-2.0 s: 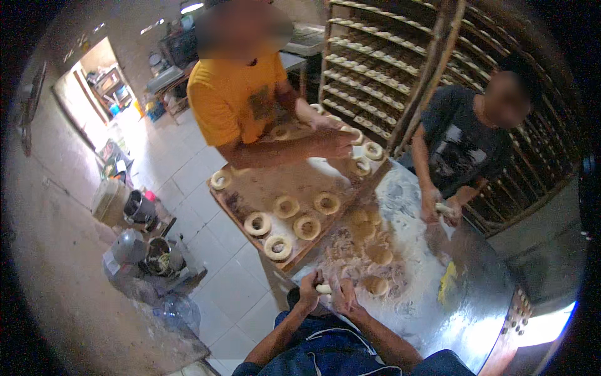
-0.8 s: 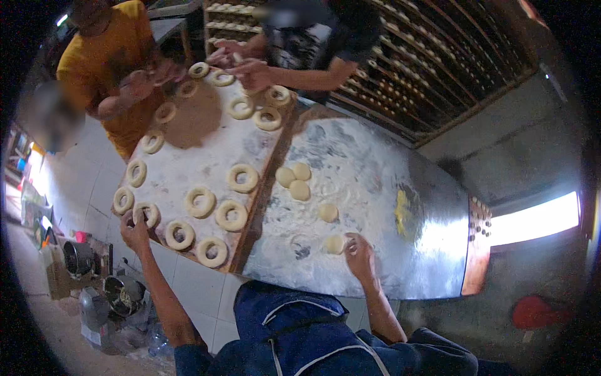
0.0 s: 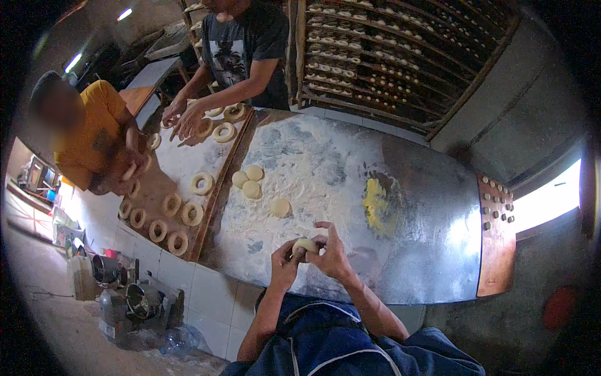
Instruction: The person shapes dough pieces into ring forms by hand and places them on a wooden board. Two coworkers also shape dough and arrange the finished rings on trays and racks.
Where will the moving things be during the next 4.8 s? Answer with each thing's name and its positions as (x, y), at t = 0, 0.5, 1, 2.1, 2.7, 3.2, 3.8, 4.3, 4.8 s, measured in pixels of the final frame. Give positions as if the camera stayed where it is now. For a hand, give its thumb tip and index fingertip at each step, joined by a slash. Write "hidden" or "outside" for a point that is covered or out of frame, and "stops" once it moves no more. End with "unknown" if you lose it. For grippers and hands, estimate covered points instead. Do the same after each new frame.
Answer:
dough piece: (304, 247) (332, 247) (302, 254) (189, 180) (183, 184) stops
dough piece: (252, 189) (252, 189) (252, 189) (252, 189) (245, 195) (299, 228) (318, 248) (296, 245) (262, 234)
left hand: (302, 248)/(302, 240) (316, 240)/(319, 239) (286, 238)/(294, 244) (178, 174)/(174, 178) (236, 198)/(237, 192) (291, 230)/(289, 214) (303, 230)/(306, 238) (278, 230)/(285, 237) (248, 213)/(252, 222)
right hand: (309, 254)/(314, 228) (338, 232)/(327, 242) (307, 237)/(306, 248) (212, 184)/(220, 167) (248, 201)/(257, 186) (301, 213)/(295, 209) (316, 231)/(312, 241) (298, 238)/(302, 236) (264, 219)/(265, 232)

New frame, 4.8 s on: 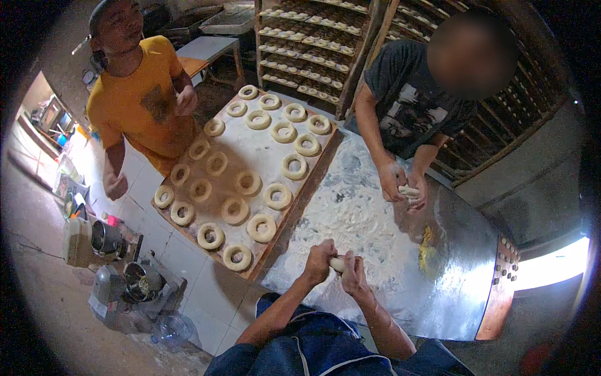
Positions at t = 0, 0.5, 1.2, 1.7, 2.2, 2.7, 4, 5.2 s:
dough piece: (337, 264) (297, 218) (269, 163) (258, 171) (258, 171) (258, 171) (258, 171) hidden
left hand: (329, 241)/(328, 250) (290, 199)/(295, 212) (264, 157)/(260, 156) (328, 203)/(324, 193) (328, 294)/(325, 285) (302, 329)/(296, 324) (210, 277)/(211, 278) (330, 281)/(325, 262)
right hand: (346, 251)/(336, 261) (303, 203)/(302, 225) (311, 245)/(319, 233) (357, 256)/(357, 246) (377, 313)/(364, 313) (416, 337)/(416, 340) (281, 308)/(279, 303) (360, 265)/(366, 257)

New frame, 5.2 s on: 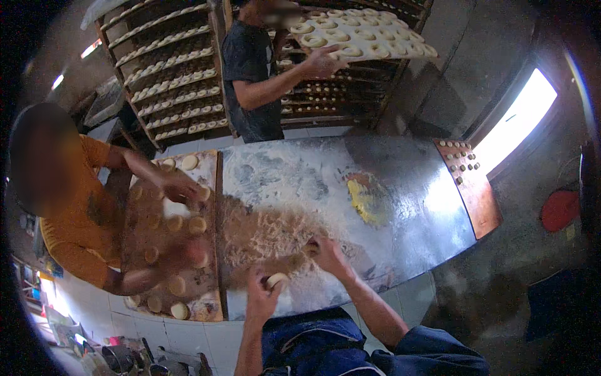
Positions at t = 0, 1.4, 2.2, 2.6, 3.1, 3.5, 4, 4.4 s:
dough disc: (277, 280) (295, 253) stops
dough piece: (310, 248) (321, 269) (261, 312) (234, 319) (206, 302) stops
dough disc: (179, 311) (179, 311) (179, 311) (179, 311) (179, 311) (183, 303) (242, 308) (273, 262)
dough piece: hidden (200, 256) (200, 256) (200, 256) (200, 256) (244, 268) (303, 278) (318, 264)
left hand: (281, 285)/(266, 271) (312, 264)/(313, 266) (246, 304)/(255, 310) (212, 314)/(225, 314) (199, 302)/(194, 302) (190, 307)/(177, 302) (247, 308)/(232, 303) (319, 269)/(312, 262)
right hand: (307, 254)/(308, 244) (325, 261)/(320, 266) (255, 308)/(264, 311) (225, 317)/(232, 318) (224, 290)/(220, 270) (212, 259)/(208, 246) (300, 281)/(299, 274) (324, 265)/(327, 255)

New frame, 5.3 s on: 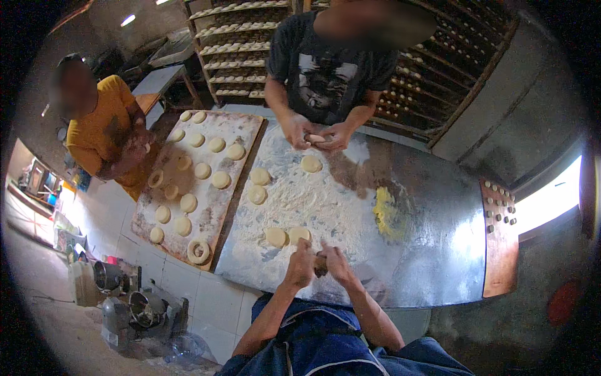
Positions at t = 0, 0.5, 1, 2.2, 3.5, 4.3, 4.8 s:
dough piece: (320, 262) (280, 251) (216, 231) (208, 223) stops
dough disc: (182, 226) (182, 226) (182, 226) (254, 248) (267, 241) stops
dough piece: (188, 202) (188, 202) (188, 202) (309, 250) (333, 259) (286, 264) (257, 265)
left hand: (315, 252)/(312, 248) (265, 240)/(277, 243) (199, 219)/(206, 224) (253, 254)/(245, 242) (325, 246)/(324, 247) (280, 249)/(279, 254) (252, 253)/(252, 259)
right hand: (326, 246)/(319, 255) (285, 240)/(286, 237) (218, 232)/(222, 229) (311, 255)/(317, 247) (339, 246)/(332, 257) (290, 252)/(286, 260) (254, 258)/(267, 268)

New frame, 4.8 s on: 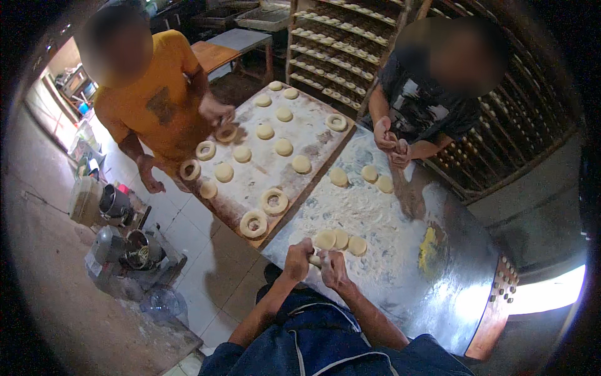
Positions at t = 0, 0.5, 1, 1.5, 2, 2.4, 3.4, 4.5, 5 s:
dough piece: (316, 260) (271, 263) (226, 209) stops
dough disc: (208, 189) (208, 189) (211, 191) (193, 210) (319, 238) (315, 239) stops
dough piece: (224, 172) (224, 172) (224, 172) (293, 223) (366, 271) (368, 267) (368, 278) (298, 252) (270, 244)
left hand: (313, 248)/(308, 253) (251, 247)/(263, 253) (212, 194)/(204, 190) (201, 209)/(194, 205) (325, 249)/(324, 235) (365, 271)/(364, 264) (364, 263)/(362, 263) (297, 240)/(295, 244) (256, 225)/(264, 235)
right hand: (318, 253)/(320, 266) (267, 253)/(271, 264) (232, 183)/(234, 170) (216, 217)/(214, 206) (365, 270)/(372, 265) (366, 275)/(379, 268) (377, 265)/(367, 270) (297, 243)/(300, 255) (272, 246)/(275, 246)

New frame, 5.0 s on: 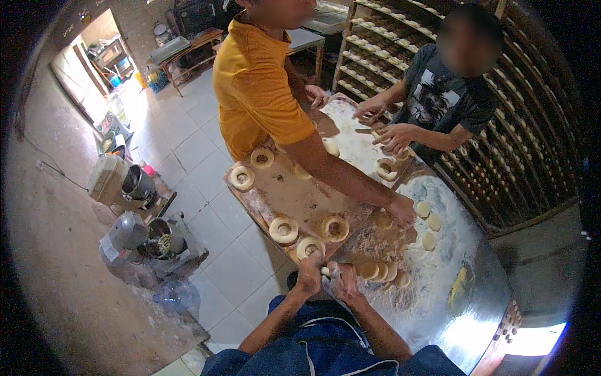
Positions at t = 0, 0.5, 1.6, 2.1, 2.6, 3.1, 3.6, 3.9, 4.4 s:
dough piece: (326, 271) (317, 217) (311, 207) stops
dough piece: (366, 192) (366, 192) (403, 251) (419, 265) (425, 285) (418, 292) (362, 293) (322, 274) (263, 209)
dough disc: (302, 171) (302, 171) (344, 196) (394, 238) stops
left hand: (316, 251)/(322, 262) (295, 203)/(301, 210) (356, 207)/(350, 192) (419, 269)/(418, 262) (422, 293)/(430, 278) (415, 275)/(417, 279) (357, 276)/(359, 283) (314, 258)/(317, 259) (245, 200)/(253, 204)
right hand: (327, 273)/(327, 271) (321, 223)/(327, 214) (400, 249)/(406, 244) (418, 270)/(431, 262) (435, 279)/(428, 276) (427, 280)/(414, 289) (375, 285)/(361, 288) (323, 266)/(320, 275) (266, 215)/(268, 204)

